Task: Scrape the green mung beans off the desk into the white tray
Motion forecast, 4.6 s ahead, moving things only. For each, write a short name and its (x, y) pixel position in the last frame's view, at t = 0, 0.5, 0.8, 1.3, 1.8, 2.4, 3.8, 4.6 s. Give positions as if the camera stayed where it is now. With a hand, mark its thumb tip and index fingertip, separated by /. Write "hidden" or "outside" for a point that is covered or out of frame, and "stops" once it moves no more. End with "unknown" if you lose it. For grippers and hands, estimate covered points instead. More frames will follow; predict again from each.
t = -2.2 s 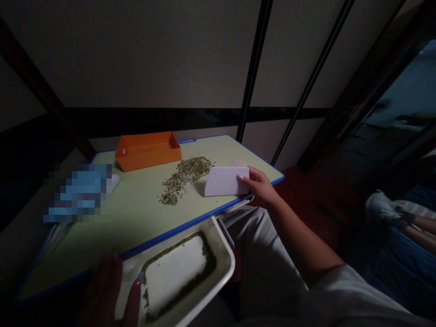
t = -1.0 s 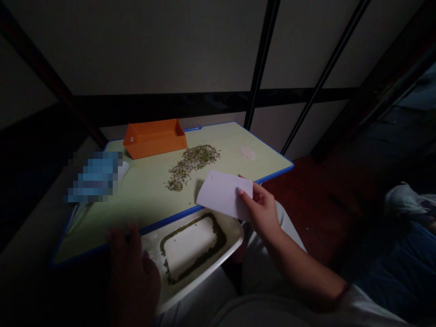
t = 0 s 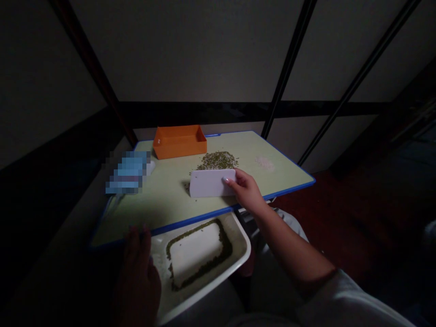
white plastic scraper: (213, 183) (218, 187) (218, 186) (215, 194) (224, 196) (192, 216) (209, 224) (228, 200)
right hand: (224, 179)/(225, 181) (229, 181)/(230, 182) (229, 181)/(231, 182) (226, 187)/(228, 187) (238, 199)/(236, 200) (195, 243)/(184, 226) (224, 246)/(210, 233) (245, 200)/(240, 200)

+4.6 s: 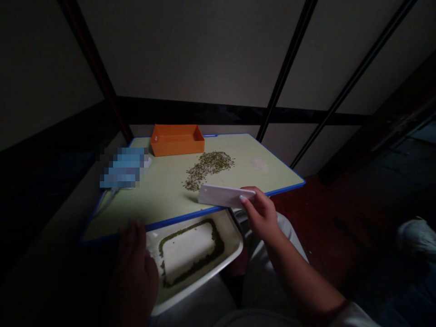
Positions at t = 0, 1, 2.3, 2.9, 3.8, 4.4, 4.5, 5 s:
white plastic scraper: (225, 196) (222, 185) (219, 182) (218, 185) (216, 187) (213, 192) (213, 193) (224, 190)
right hand: (242, 196)/(237, 196) (235, 187)/(233, 187) (230, 183)/(229, 184) (230, 184)/(229, 185) (228, 184)/(230, 185) (226, 187)/(228, 190) (226, 187)/(228, 190) (238, 188)/(238, 189)

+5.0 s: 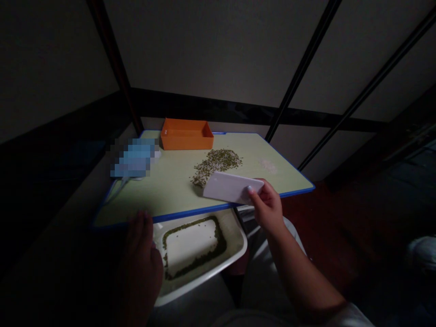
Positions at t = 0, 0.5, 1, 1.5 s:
white plastic scraper: (232, 188) (206, 204) (209, 203) (205, 199)
right hand: (247, 188)/(246, 188) (226, 219)/(210, 211) (214, 223)/(206, 210) (210, 218)/(201, 205)

